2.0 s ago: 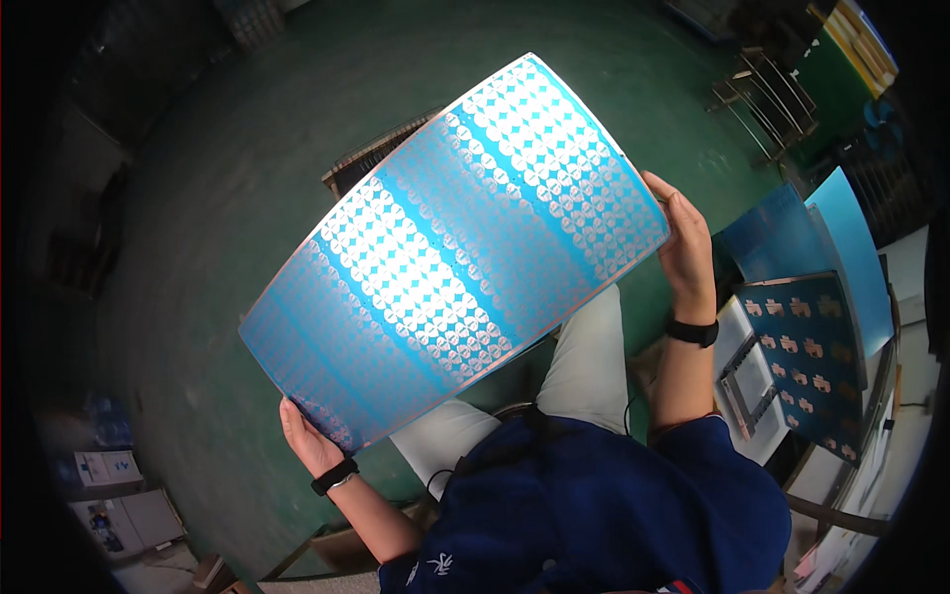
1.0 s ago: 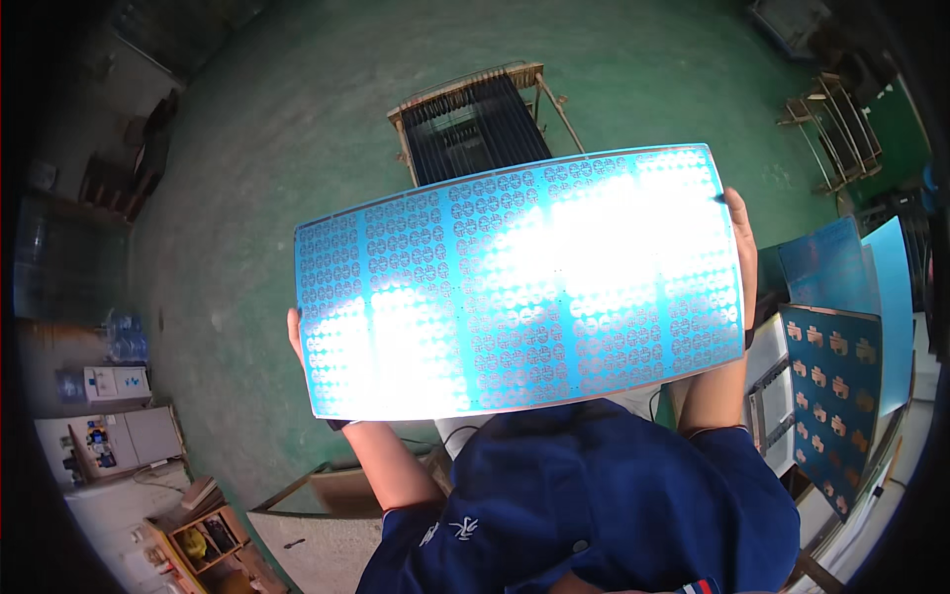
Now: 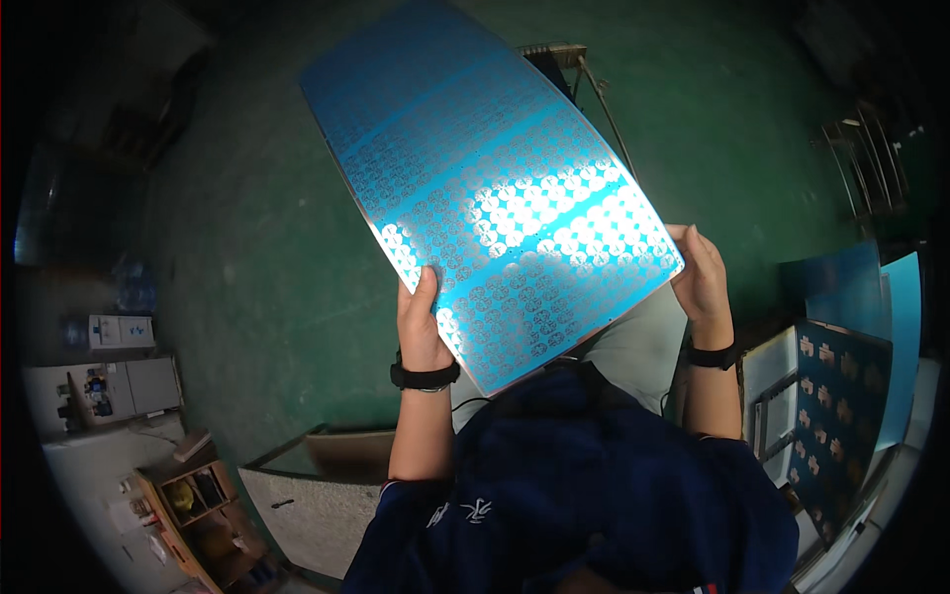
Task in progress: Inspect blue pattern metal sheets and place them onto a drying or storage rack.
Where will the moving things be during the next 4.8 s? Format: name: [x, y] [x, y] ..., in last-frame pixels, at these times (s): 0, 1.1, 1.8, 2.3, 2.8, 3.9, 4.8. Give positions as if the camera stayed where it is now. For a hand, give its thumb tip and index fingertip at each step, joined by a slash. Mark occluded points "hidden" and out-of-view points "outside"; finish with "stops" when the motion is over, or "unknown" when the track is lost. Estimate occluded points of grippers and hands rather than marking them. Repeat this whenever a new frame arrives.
blue patterned metal sheet: [482, 186] [597, 146] [574, 172] [565, 171] [578, 173] [626, 104] [543, 146]
left hand: [426, 270]/[426, 241] [459, 282]/[464, 251] [361, 283]/[367, 258] [336, 290]/[337, 267] [342, 291]/[342, 267] [498, 278]/[501, 260] [509, 243]/[506, 222]
right hand: [689, 228]/[656, 228] [663, 226]/[652, 191] [747, 250]/[742, 214] [708, 270]/[705, 241] [702, 284]/[698, 236] [657, 204]/[661, 179] [562, 146]/[561, 99]

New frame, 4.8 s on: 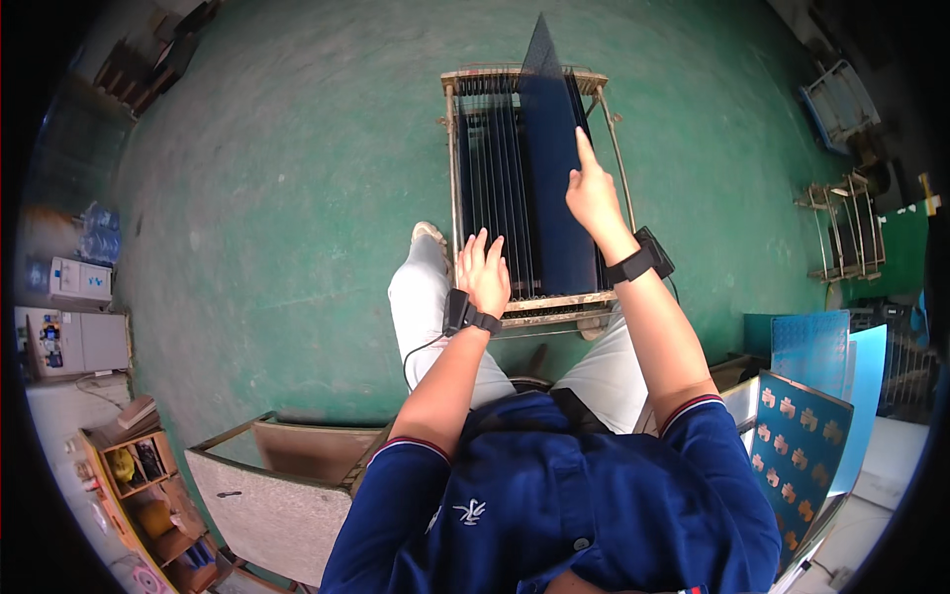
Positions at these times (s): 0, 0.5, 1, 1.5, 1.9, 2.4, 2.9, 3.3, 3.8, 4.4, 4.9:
blue patterned metal sheet: hidden hidden hidden [619, 175] [586, 226] [574, 236] [604, 215] [607, 184] [635, 188] [638, 192] [642, 193]
left hand: [499, 260]/[500, 238] [503, 261]/[501, 239] [504, 260]/[502, 238] [502, 251]/[513, 240] [486, 257]/[494, 232] [459, 270]/[464, 241] [412, 271]/[450, 243] [445, 304]/[455, 277] [371, 386]/[382, 382] [408, 440]/[413, 441] [406, 437]/[410, 441]
right hand: [575, 175]/[585, 129] [532, 235]/[538, 215] [533, 231]/[540, 235] [737, 255]/[715, 246] [700, 281]/[675, 259] [695, 274]/[661, 257] [704, 255]/[690, 224] [669, 281]/[660, 243] [672, 295]/[668, 262] [659, 294]/[651, 262] [659, 293]/[650, 267]

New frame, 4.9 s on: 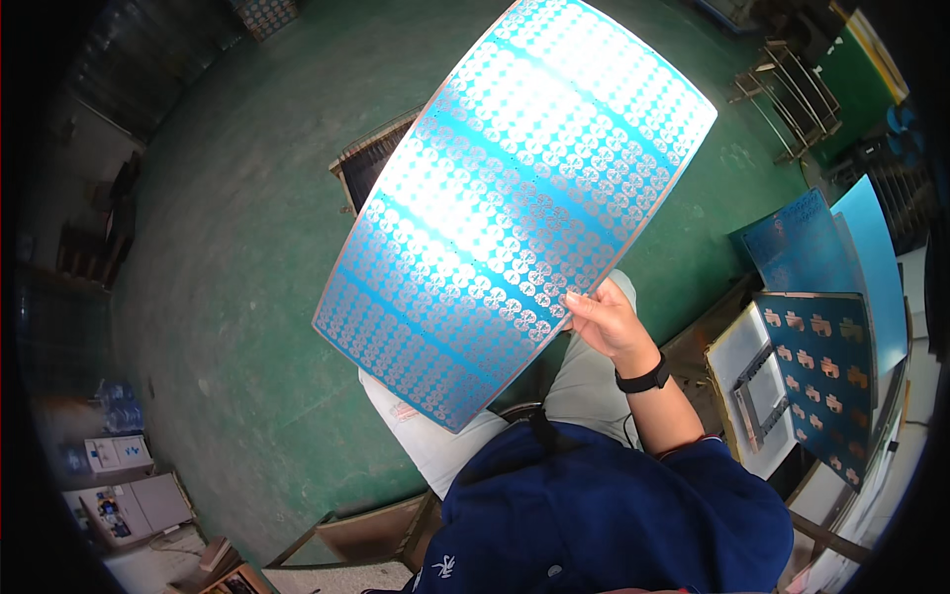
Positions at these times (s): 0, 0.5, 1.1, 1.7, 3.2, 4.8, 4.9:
blue patterned metal sheet: [509, 203] [506, 208] [514, 218] [489, 234] [508, 224] [484, 322] [482, 322]
left hand: [444, 494]/[449, 495] [443, 500]/[447, 502] [428, 584]/[436, 584] [460, 543]/[463, 540] [457, 534]/[460, 530] [315, 418]/[322, 407] [314, 419]/[322, 406]
right hand: [570, 292]/[554, 270] [566, 296]/[550, 275] [564, 310]/[551, 298] [551, 323]/[536, 310] [556, 317]/[539, 301] [672, 259]/[655, 243] [669, 261]/[652, 245]

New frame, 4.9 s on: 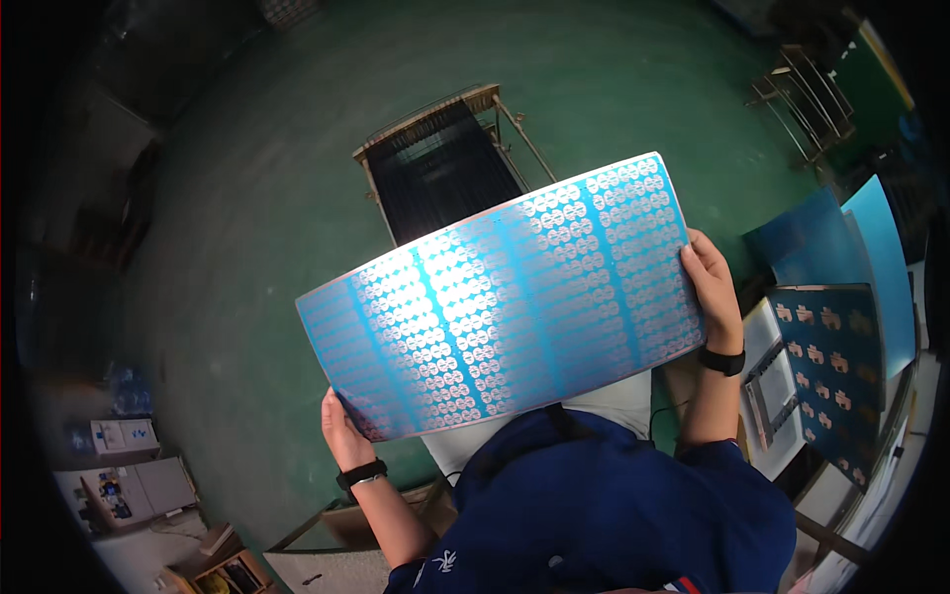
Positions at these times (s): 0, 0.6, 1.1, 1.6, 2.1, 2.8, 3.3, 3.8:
blue patterned metal sheet: [505, 300] [527, 307] [538, 301] [527, 204] [501, 183] [464, 199] hidden hidden
left hand: [330, 394]/[339, 383] [351, 394]/[338, 383] [347, 392]/[345, 372] [430, 348]/[429, 333] [411, 338]/[415, 331] [415, 340]/[418, 333] [418, 342]/[419, 335] [407, 326]/[410, 317]
right hand: [685, 247]/[669, 232] [697, 243]/[720, 206] [701, 236]/[706, 203] [576, 307]/[561, 272] [546, 240]/[552, 208] [493, 212]/[487, 188] [479, 257]/[469, 237] [440, 406]/[438, 387]

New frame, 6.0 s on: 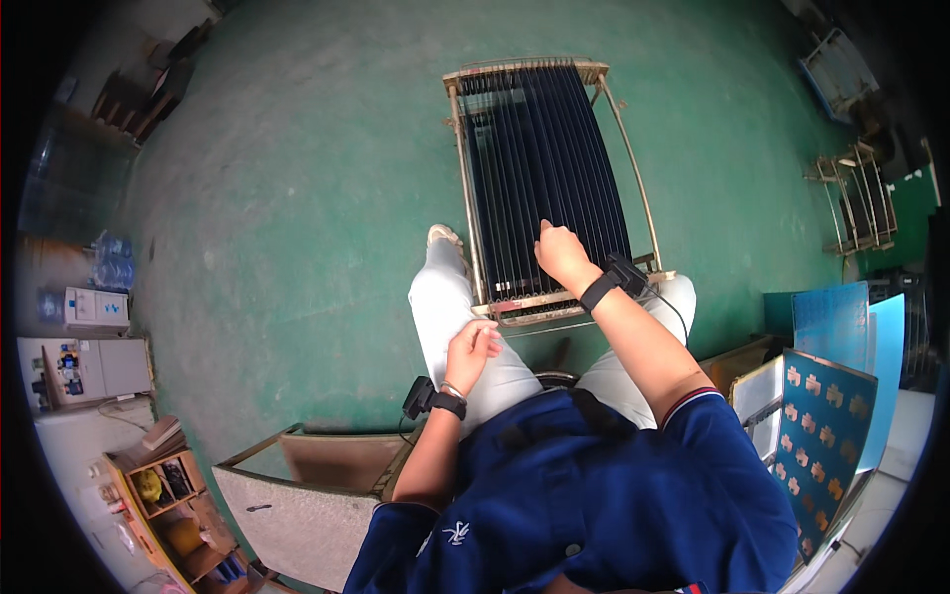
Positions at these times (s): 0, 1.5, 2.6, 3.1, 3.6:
blue patterned metal sheet: [536, 178] [577, 223] [609, 175] [598, 212] [619, 250]
left hand: [489, 330]/[497, 327] [481, 291]/[464, 252] [417, 314]/[442, 277] [379, 306]/[386, 284] [352, 308]/[360, 290]
right hand: [547, 239]/[549, 234] [690, 263]/[664, 238] [706, 237]/[694, 204] [794, 255]/[788, 229] [794, 268]/[768, 244]

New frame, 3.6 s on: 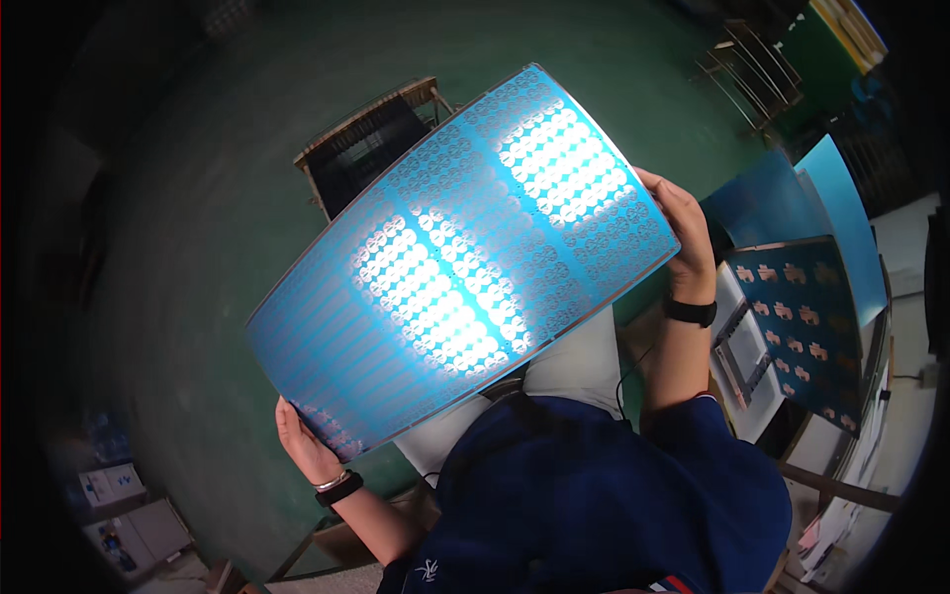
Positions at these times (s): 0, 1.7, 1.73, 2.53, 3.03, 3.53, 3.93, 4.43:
blue patterned metal sheet: [463, 260] [389, 308] [380, 303] [382, 302] [408, 295] [412, 227] [423, 235] [424, 239]
left hand: [286, 404]/[287, 387] [274, 413]/[270, 378] [275, 408]/[272, 371] [320, 384]/[325, 353] [332, 381]/[341, 346] [339, 399]/[343, 357] [321, 392]/[319, 364] [283, 410]/[278, 385]
right hand: [665, 180]/[629, 170] [564, 222]/[541, 203] [559, 224]/[536, 204] [533, 271]/[510, 269] [531, 248]/[501, 235] [528, 251]/[509, 214] [614, 206]/[599, 174] [613, 244]/[599, 205]

